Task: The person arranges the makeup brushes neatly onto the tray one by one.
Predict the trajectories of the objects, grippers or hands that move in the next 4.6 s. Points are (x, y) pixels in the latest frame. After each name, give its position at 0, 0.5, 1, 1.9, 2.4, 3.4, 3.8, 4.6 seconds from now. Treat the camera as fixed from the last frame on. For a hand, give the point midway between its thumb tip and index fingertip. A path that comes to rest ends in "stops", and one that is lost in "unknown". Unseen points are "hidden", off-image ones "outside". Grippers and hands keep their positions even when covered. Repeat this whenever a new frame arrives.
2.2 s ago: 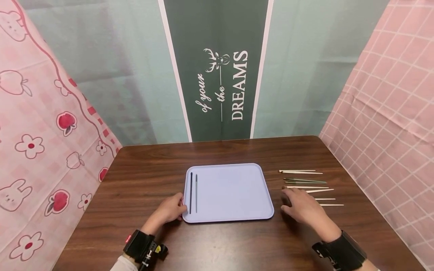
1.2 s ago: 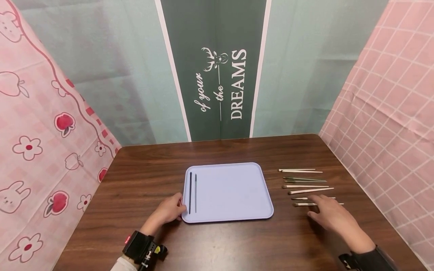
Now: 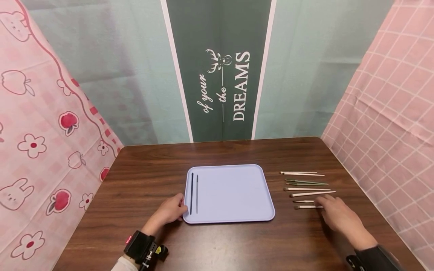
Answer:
cream makeup brush with rounded bristles: (317, 207) (317, 211) (314, 210) (298, 209) (293, 208) (278, 206) (271, 204) (251, 199)
right hand: (327, 211) (328, 213) (325, 212) (307, 209) (300, 208) (282, 204) (274, 202) (255, 197)

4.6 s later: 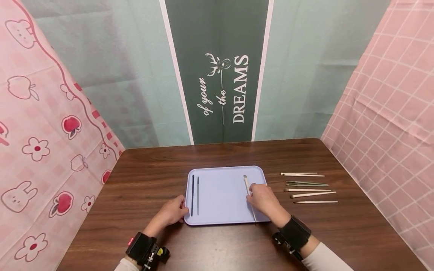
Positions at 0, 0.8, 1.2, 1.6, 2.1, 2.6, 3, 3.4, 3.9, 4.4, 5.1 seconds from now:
cream makeup brush with rounded bristles: (250, 198) (232, 197) (224, 196) (218, 194) (211, 193) (206, 194) stops
right hand: (255, 198) (236, 196) (229, 195) (222, 194) (215, 193) (210, 193) stops

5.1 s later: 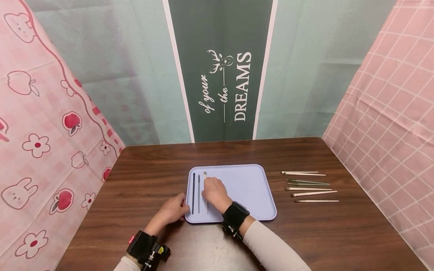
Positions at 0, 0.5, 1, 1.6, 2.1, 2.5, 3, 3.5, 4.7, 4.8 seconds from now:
right hand: (210, 193) (210, 193) (209, 193) (209, 193) (209, 193) (210, 193) (215, 190) (223, 192) (254, 190) (259, 190)

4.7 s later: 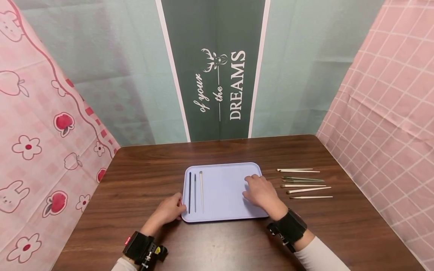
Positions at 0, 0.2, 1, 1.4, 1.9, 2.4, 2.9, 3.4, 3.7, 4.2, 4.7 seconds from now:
cream makeup brush with thin dark tip: (311, 197) (311, 197) (311, 197) (311, 197) (311, 197) (311, 197) (311, 197) (307, 197) (305, 198) (304, 197) (298, 192)
right hand: (250, 188) (254, 188) (274, 191) (283, 192) (296, 195) (305, 197) (310, 200) (314, 200) (316, 201) (315, 201) (306, 196)

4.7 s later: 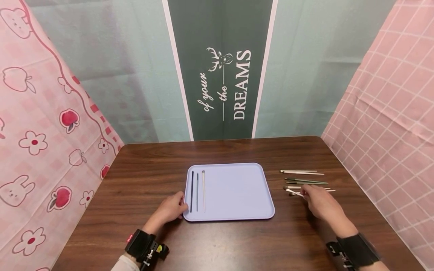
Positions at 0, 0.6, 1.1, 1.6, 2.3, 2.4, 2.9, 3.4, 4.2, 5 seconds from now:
cream makeup brush with thin dark tip: (304, 196) (295, 193) (284, 195) (273, 193) (262, 191) (261, 191) (254, 189) (251, 190) (238, 190) (229, 192)
right hand: (310, 199) (301, 195) (293, 193) (286, 190) (275, 189) (273, 188) (262, 185) (256, 186) (244, 187) (235, 189)

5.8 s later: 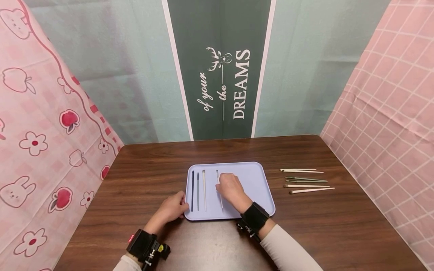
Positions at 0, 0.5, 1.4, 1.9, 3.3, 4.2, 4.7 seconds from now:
cream makeup brush with thin dark tip: (220, 190) (216, 191) (213, 191) stops
right hand: (224, 187) (219, 187) (216, 187) (217, 187) (215, 188) (214, 187) (217, 189)

